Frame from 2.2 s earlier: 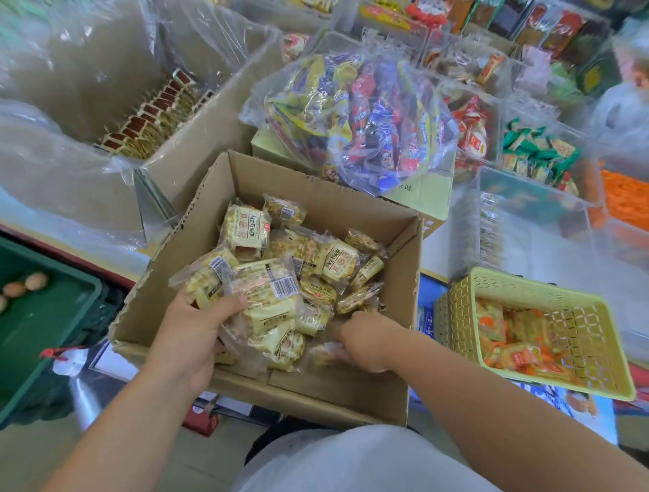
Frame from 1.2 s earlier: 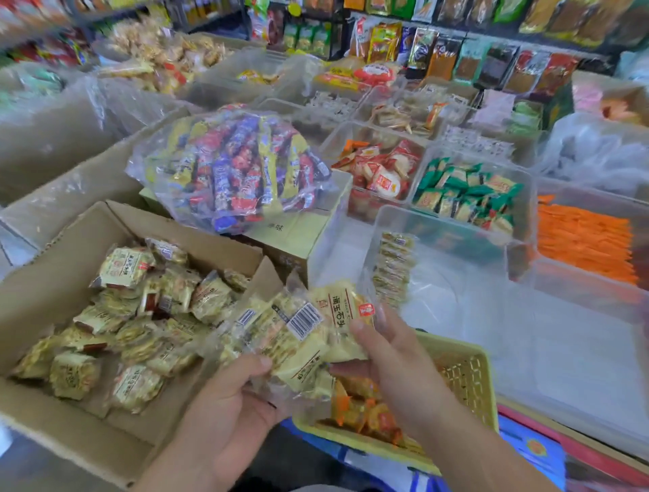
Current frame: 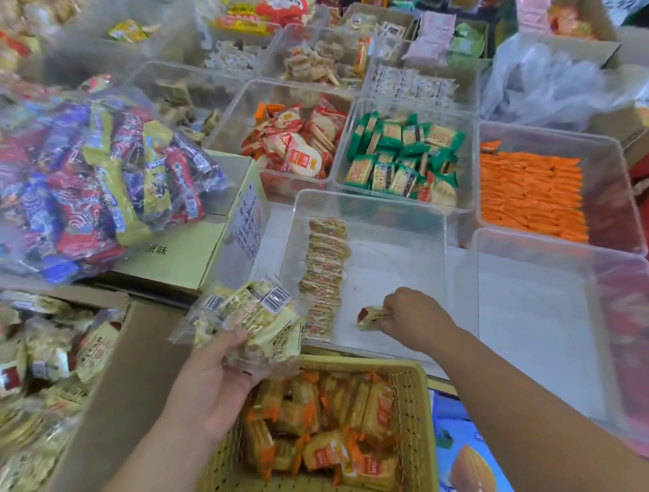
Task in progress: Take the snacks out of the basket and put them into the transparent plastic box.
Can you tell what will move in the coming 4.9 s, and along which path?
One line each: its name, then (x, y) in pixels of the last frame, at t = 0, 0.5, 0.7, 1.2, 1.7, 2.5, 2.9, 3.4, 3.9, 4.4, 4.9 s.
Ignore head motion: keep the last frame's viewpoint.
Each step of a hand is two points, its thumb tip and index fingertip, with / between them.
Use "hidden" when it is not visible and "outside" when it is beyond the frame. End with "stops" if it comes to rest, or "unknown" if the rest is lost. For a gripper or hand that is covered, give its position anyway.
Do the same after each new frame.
clear-wrapped cracker packet: (371, 317) (348, 337) (348, 339) (353, 341) stops
clear-wrapped cracker packet: (259, 307) (262, 311) (266, 317) (270, 320) (323, 302) (367, 302) (360, 324) (356, 324) hidden hidden hidden
clear-wrapped cracker packet: (276, 340) (277, 343) (281, 350) (285, 361) (312, 366) (325, 339) (286, 334) (282, 333) (318, 354) (341, 385) (329, 324)
clear-wrapped cracker packet: (208, 317) (209, 317) (209, 320) (213, 331) (257, 328) (277, 304) (231, 311) (224, 317) (270, 325) (269, 339) (279, 334)
left hand: (249, 335)/(251, 320) (251, 340)/(240, 331) (250, 343)/(248, 322) (255, 350)/(261, 334) (295, 362)/(300, 352) (314, 340)/(276, 293) (269, 339)/(207, 309) (260, 337)/(261, 327) (274, 327)/(297, 327) (316, 377)/(305, 335) (311, 336)/(304, 320)
right hand: (376, 322)/(391, 322) (365, 333)/(356, 331) (368, 334)/(352, 331) (322, 360)/(291, 291) (333, 321)/(325, 303) (363, 335)/(372, 292) (363, 330)/(370, 312) (363, 322)/(369, 302) (326, 385)/(314, 331) (368, 333)/(344, 327) (359, 347)/(343, 320)

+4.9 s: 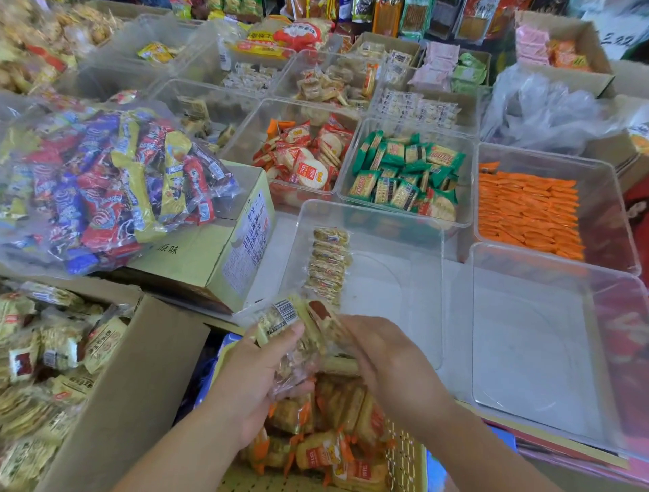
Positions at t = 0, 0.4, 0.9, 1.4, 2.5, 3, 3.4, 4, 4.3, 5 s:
clear-wrapped cracker packet: (327, 323) (376, 294) (347, 326) hidden (356, 324) (356, 324) hidden hidden hidden hidden
clear-wrapped cracker packet: (279, 330) (254, 331) (252, 336) (307, 343) (364, 307) (347, 311) (351, 309) hidden hidden hidden
left hand: (308, 331)/(303, 319) (268, 326)/(257, 309) (248, 329)/(255, 321) (265, 366)/(304, 330) (315, 334)/(273, 277) (313, 333)/(274, 275) (311, 328)/(272, 275) (59, 453)/(35, 416) outside (38, 443)/(62, 369)
right hand: (354, 347)/(340, 320) (409, 297)/(386, 284) (359, 322)/(352, 312) (338, 310)/(320, 304) (371, 316)/(371, 306) (347, 314)/(342, 301) (342, 317)/(356, 289) (115, 430)/(132, 378) outside/(32, 419) (28, 461)/(64, 430)

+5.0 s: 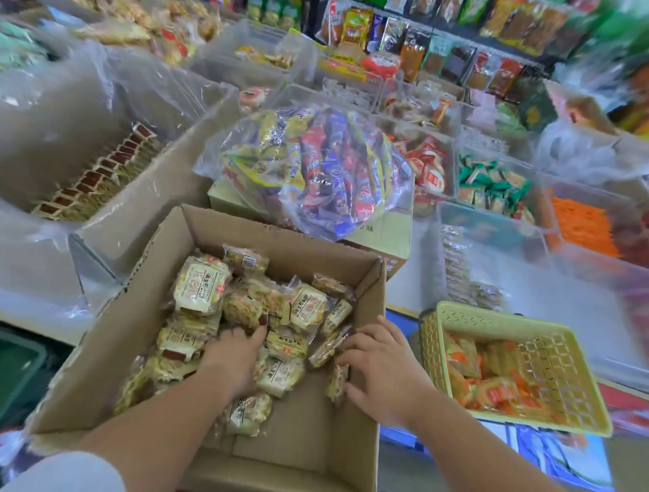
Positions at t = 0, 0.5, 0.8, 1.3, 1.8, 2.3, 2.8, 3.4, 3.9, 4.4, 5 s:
clear-wrapped cracker packet: (278, 374) (278, 374) (271, 383) (267, 403) (240, 425) (304, 355) (515, 368) (585, 330) (580, 288) (474, 282) (482, 279)
clear-wrapped cracker packet: (246, 414) (246, 414) (246, 414) (246, 414) (260, 438) (275, 344) (470, 347) (558, 326) (525, 296) (467, 278) (483, 274)
clear-wrapped cracker packet: hidden (221, 337) (141, 362) (149, 360) (146, 361) (198, 349) (403, 337) (590, 326) (534, 282) (472, 265) (484, 261)
clear-wrapped cracker packet: hidden hidden (107, 368) (123, 365) (118, 366) (156, 347) (382, 336) (581, 326) (525, 280) (463, 264) (476, 260)
left hand: (256, 391)/(259, 328) (221, 364)/(222, 304) (149, 395)/(106, 335) (151, 397)/(109, 347) (145, 397)/(113, 348) (201, 357)/(157, 316) (510, 345)/(501, 337) (636, 333)/(565, 310) (558, 289)/(517, 273) (487, 269)/(458, 258) (499, 265)/(472, 253)
right hand: (342, 381)/(337, 365) (299, 379)/(302, 360) (273, 386)/(280, 362) (260, 413)/(280, 371) (228, 431)/(245, 391) (307, 355)/(297, 331) (551, 367)/(521, 338) (647, 334)/(606, 322) (603, 292)/(608, 284) (503, 277)/(489, 270) (510, 268)/(496, 262)

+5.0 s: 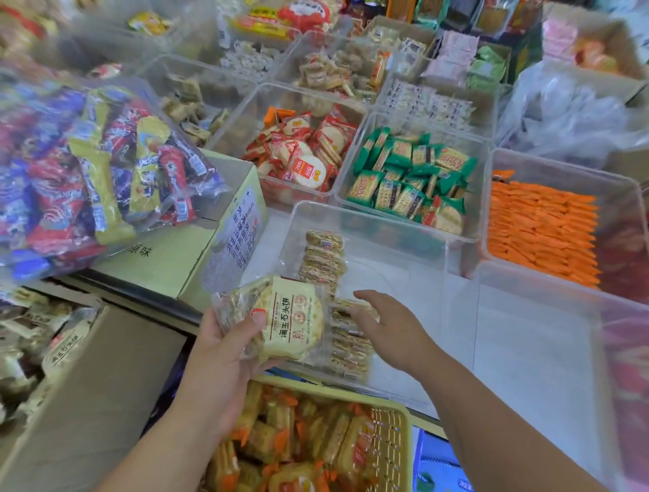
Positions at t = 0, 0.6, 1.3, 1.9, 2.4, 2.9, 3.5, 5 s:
clear-wrapped cracker packet: (292, 319) (359, 368) (389, 275) (346, 303) (353, 303) (362, 303) stops
clear-wrapped cracker packet: (253, 309) (336, 343) (283, 312) (279, 310) (310, 316) (405, 388) (368, 368) hidden
clear-wrapped cracker packet: (233, 309) (320, 361) (247, 308) (242, 300) (272, 319) (344, 388) (329, 360) (325, 313)
left hand: (264, 320)/(250, 294) (353, 359)/(317, 315) (265, 308)/(255, 287) (261, 307)/(254, 287) (305, 327)/(279, 287) (352, 392)/(345, 346) (359, 368)/(335, 326) (325, 356)/(328, 317)
right hand: (353, 305)/(352, 290) (340, 398)/(366, 336) (396, 281)/(382, 261) (350, 302)/(346, 289) (338, 324)/(336, 290) (416, 373)/(390, 346) (385, 350)/(405, 328) (363, 312)/(350, 278)

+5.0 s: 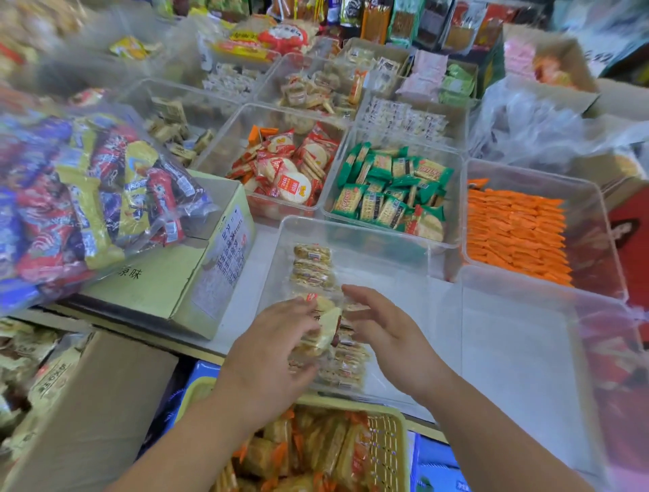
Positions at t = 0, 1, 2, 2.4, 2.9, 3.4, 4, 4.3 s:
clear-wrapped cracker packet: (318, 325) (383, 264) (347, 286) (358, 290) stops
left hand: (320, 367)/(321, 328) (310, 317)/(266, 276) (307, 314)/(277, 279) (246, 364)/(228, 322) outside outside outside outside
right hand: (355, 321)/(341, 288) (384, 270)/(390, 266) (336, 285)/(351, 266) (314, 345)/(325, 310) outside outside outside outside

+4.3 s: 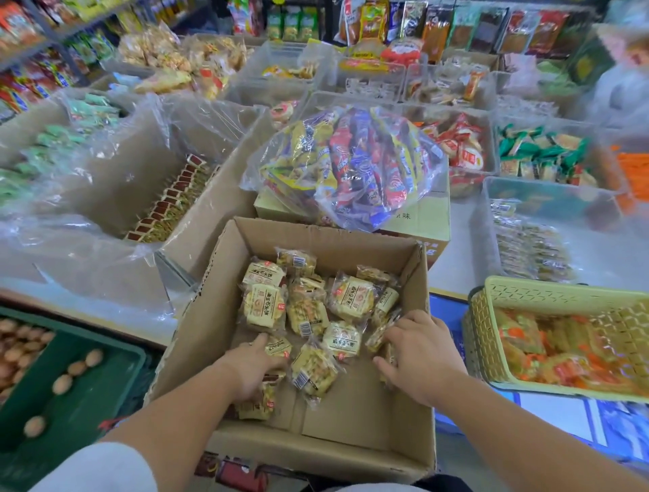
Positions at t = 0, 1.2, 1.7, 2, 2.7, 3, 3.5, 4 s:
clear-wrapped cracker packet: (390, 357) (487, 308) (623, 286) (612, 227) (519, 230) (539, 219) (614, 194) hidden
clear-wrapped cracker packet: (272, 352) (515, 318) outside (619, 221) (583, 203) (593, 199) outside (613, 205)
clear-wrapped cracker packet: hidden hidden (589, 254) (549, 222) (557, 218) (560, 216) (583, 220) (535, 225)
left hand: (253, 390)/(287, 362) (547, 365)/(456, 295) (622, 313)/(599, 265) (572, 265)/(555, 229) (564, 245)/(534, 221) (569, 230)/(546, 238) (632, 282)/(611, 228) (557, 258)/(550, 221)
right hand: (373, 354)/(385, 347) (491, 305)/(501, 286) (639, 275)/(588, 273) (624, 222)/(625, 220) (532, 222)/(518, 224) (540, 214)/(534, 206) (611, 249)/(580, 234) (605, 216)/(601, 206)

